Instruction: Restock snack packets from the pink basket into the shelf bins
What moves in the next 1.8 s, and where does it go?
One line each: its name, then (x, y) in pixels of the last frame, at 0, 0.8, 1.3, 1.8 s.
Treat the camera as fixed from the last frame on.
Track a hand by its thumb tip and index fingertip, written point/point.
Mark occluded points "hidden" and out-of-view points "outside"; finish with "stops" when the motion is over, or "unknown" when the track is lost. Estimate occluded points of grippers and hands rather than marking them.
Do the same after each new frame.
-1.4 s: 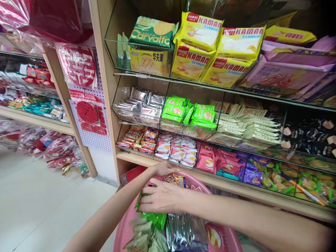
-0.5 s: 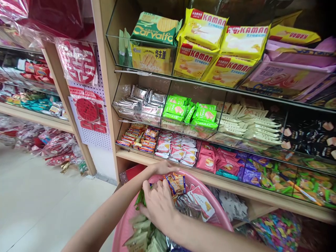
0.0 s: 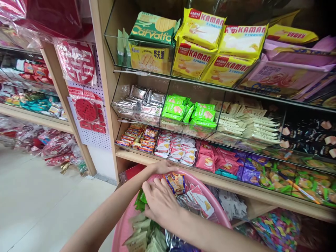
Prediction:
pink plastic basket: (172, 224) (172, 224) (173, 222) (175, 202)
stack of green snack packets: (142, 200) (143, 199) (144, 199) (154, 198)
right hand: (148, 205)/(145, 191) (142, 207)/(146, 194) (143, 206)/(147, 193) (182, 142)/(183, 132)

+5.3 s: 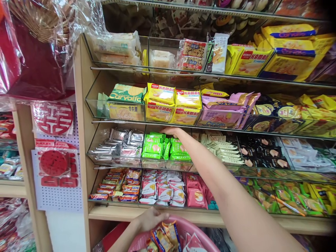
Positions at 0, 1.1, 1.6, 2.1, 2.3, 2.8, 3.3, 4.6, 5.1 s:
pink plastic basket: (173, 239) (173, 246) (174, 248) outside outside outside outside outside outside
green snack packet: hidden hidden hidden hidden hidden (178, 134) (175, 134) outside (160, 248)
left hand: (169, 213)/(157, 224) (170, 215)/(156, 225) (170, 215)/(156, 224) (170, 215)/(156, 224) (171, 215)/(157, 225) (171, 217)/(157, 226) (171, 216)/(158, 226) (171, 217)/(163, 232) (171, 217)/(163, 232)
right hand: (157, 133)/(160, 135) (164, 128)/(164, 130) unknown

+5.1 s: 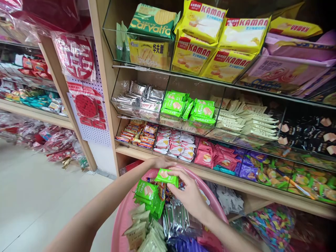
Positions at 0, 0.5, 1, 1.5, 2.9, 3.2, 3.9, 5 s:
green snack packet: (167, 178) (148, 190) (148, 190) (163, 194) (131, 214) (133, 212) (141, 204) (137, 204)
right hand: (170, 183)/(167, 175) (154, 198)/(151, 180) (154, 201)/(149, 186) (168, 189)/(166, 187) (137, 217)/(132, 211) (137, 218)/(135, 210) (142, 210)/(139, 203) (140, 208)/(139, 200)

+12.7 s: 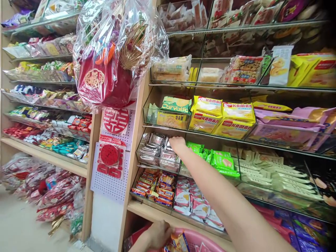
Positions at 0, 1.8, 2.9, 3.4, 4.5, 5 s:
pink plastic basket: (184, 243) hidden outside outside outside outside
silver foil snack packet: (171, 143) outside outside outside outside outside
right hand: (167, 146)/(169, 142) outside outside outside outside outside

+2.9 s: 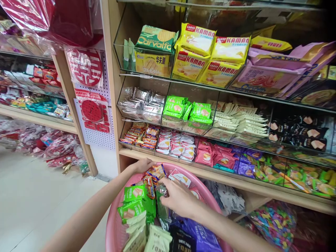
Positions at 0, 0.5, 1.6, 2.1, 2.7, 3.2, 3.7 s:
pink plastic basket: (167, 216) (167, 217) (168, 216) (170, 215) (167, 213) (167, 211) (164, 190)
silver foil snack packet: (163, 202) (160, 208) (166, 188) (169, 211) (165, 216) (164, 217) (162, 201)
right hand: (164, 198)/(159, 187) (162, 204)/(158, 191) (164, 184)/(164, 177) (163, 195)/(163, 200) (162, 197)/(162, 200) (165, 195)/(161, 198) (161, 188)/(161, 186)

